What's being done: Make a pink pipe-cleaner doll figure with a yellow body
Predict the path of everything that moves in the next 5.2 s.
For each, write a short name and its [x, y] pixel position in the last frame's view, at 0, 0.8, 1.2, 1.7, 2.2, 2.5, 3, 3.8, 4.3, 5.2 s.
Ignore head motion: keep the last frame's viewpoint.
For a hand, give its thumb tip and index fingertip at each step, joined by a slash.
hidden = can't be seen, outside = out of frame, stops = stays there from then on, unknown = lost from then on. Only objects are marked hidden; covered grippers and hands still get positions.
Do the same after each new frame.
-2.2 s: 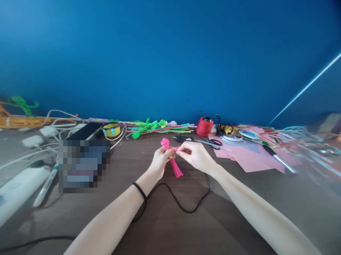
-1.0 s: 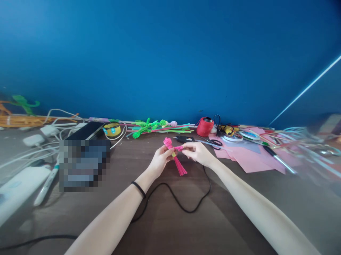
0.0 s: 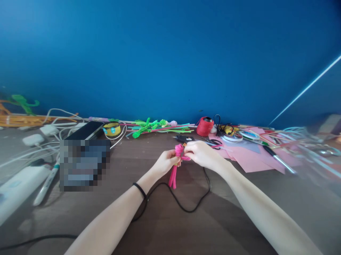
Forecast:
pink pipe-cleaner doll with yellow body: [176, 162] [170, 154] [172, 156] [175, 159] [170, 153] [171, 154] [173, 153] [177, 157] stops
left hand: [183, 159]/[182, 160] [172, 147]/[171, 149] [175, 151]/[175, 153] [180, 154]/[181, 157] [172, 146]/[173, 147] [175, 147]/[176, 147] [173, 147]/[172, 150] [178, 152]/[178, 158] [174, 152]/[174, 158] [177, 151]/[177, 158]
right hand: [186, 153]/[185, 159] [176, 153]/[173, 143] [179, 153]/[181, 155] [184, 150]/[183, 153] [177, 153]/[174, 153] [177, 154]/[179, 149] [178, 152]/[178, 150] [184, 150]/[182, 152] [179, 153]/[179, 157] [182, 153]/[183, 154]

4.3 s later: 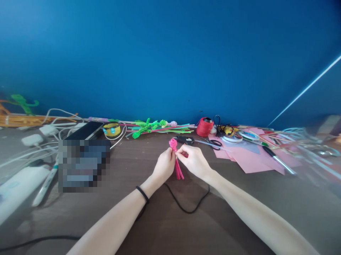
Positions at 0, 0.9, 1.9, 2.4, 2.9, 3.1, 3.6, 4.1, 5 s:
left hand: [175, 153]/[174, 159] [177, 151]/[177, 159] [175, 153]/[176, 160] [170, 146]/[171, 153] [174, 149]/[174, 156] [175, 150]/[173, 158] [177, 155]/[176, 162] [179, 155]/[176, 162] [171, 151]/[170, 157]
right hand: [179, 153]/[179, 158] [182, 154]/[183, 155] [181, 150]/[180, 154] [176, 154]/[176, 153] [182, 152]/[180, 152] [187, 150]/[181, 150] [187, 152]/[182, 154] [184, 153]/[183, 154] [180, 153]/[178, 153]

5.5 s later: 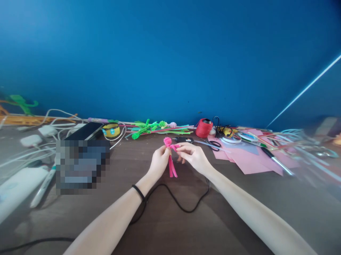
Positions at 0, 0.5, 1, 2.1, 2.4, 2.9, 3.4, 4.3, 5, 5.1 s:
pink pipe-cleaner doll with yellow body: [170, 155] [173, 158] [178, 160] [173, 156] [177, 159] [175, 158] [176, 160] [172, 159] [171, 156] [170, 155]
left hand: [170, 148]/[169, 155] [174, 152]/[173, 158] [178, 159]/[176, 165] [171, 155]/[171, 161] [178, 155]/[178, 160] [181, 151]/[179, 153] [183, 156]/[185, 154] [178, 153]/[176, 155] [176, 149]/[175, 152] [174, 148]/[173, 150]
right hand: [177, 153]/[175, 153] [182, 156]/[183, 158] [188, 159]/[188, 161] [185, 150]/[184, 152] [185, 154]/[184, 155] [184, 155]/[186, 158] [184, 151]/[184, 153] [184, 156]/[184, 158] [185, 151]/[181, 154] [184, 152]/[179, 151]

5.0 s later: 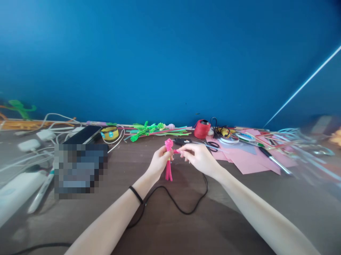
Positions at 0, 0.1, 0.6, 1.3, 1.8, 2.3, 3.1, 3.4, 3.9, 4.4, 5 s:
left hand: [174, 151]/[173, 153] [172, 150]/[171, 152] [174, 152]/[172, 155] [180, 157]/[181, 155] [174, 152]/[174, 153] [174, 151]/[174, 152] [174, 152]/[174, 153] [173, 152]/[171, 156] [175, 151]/[173, 151] [177, 152]/[178, 149] [174, 150]/[175, 150]

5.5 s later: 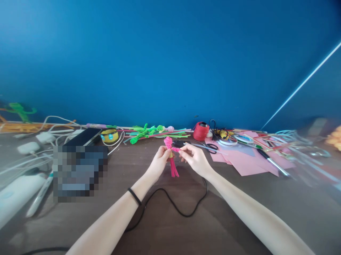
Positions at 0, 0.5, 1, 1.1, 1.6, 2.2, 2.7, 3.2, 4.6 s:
right hand: [179, 152]/[180, 155] [179, 154]/[177, 154] [182, 148]/[180, 152] [181, 150]/[179, 153] [178, 154]/[175, 155] [177, 155]/[175, 158] [179, 155]/[175, 154] [173, 133]/[168, 134] [207, 160]/[206, 161]

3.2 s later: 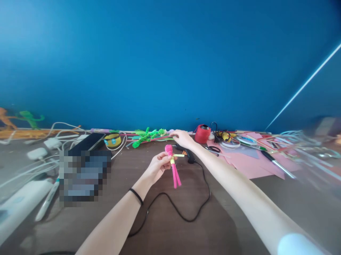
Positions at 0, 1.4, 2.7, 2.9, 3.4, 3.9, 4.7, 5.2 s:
long pink pipe cleaner: hidden [193, 165] [212, 179] [214, 180] [213, 180] [214, 172] [211, 174] [212, 171]
right hand: [174, 136]/[169, 137] [209, 164]/[208, 165] [178, 156]/[180, 153] [177, 158]/[179, 155] [176, 160]/[178, 159] [179, 163]/[179, 165] [178, 160]/[172, 160] [181, 158]/[180, 160]

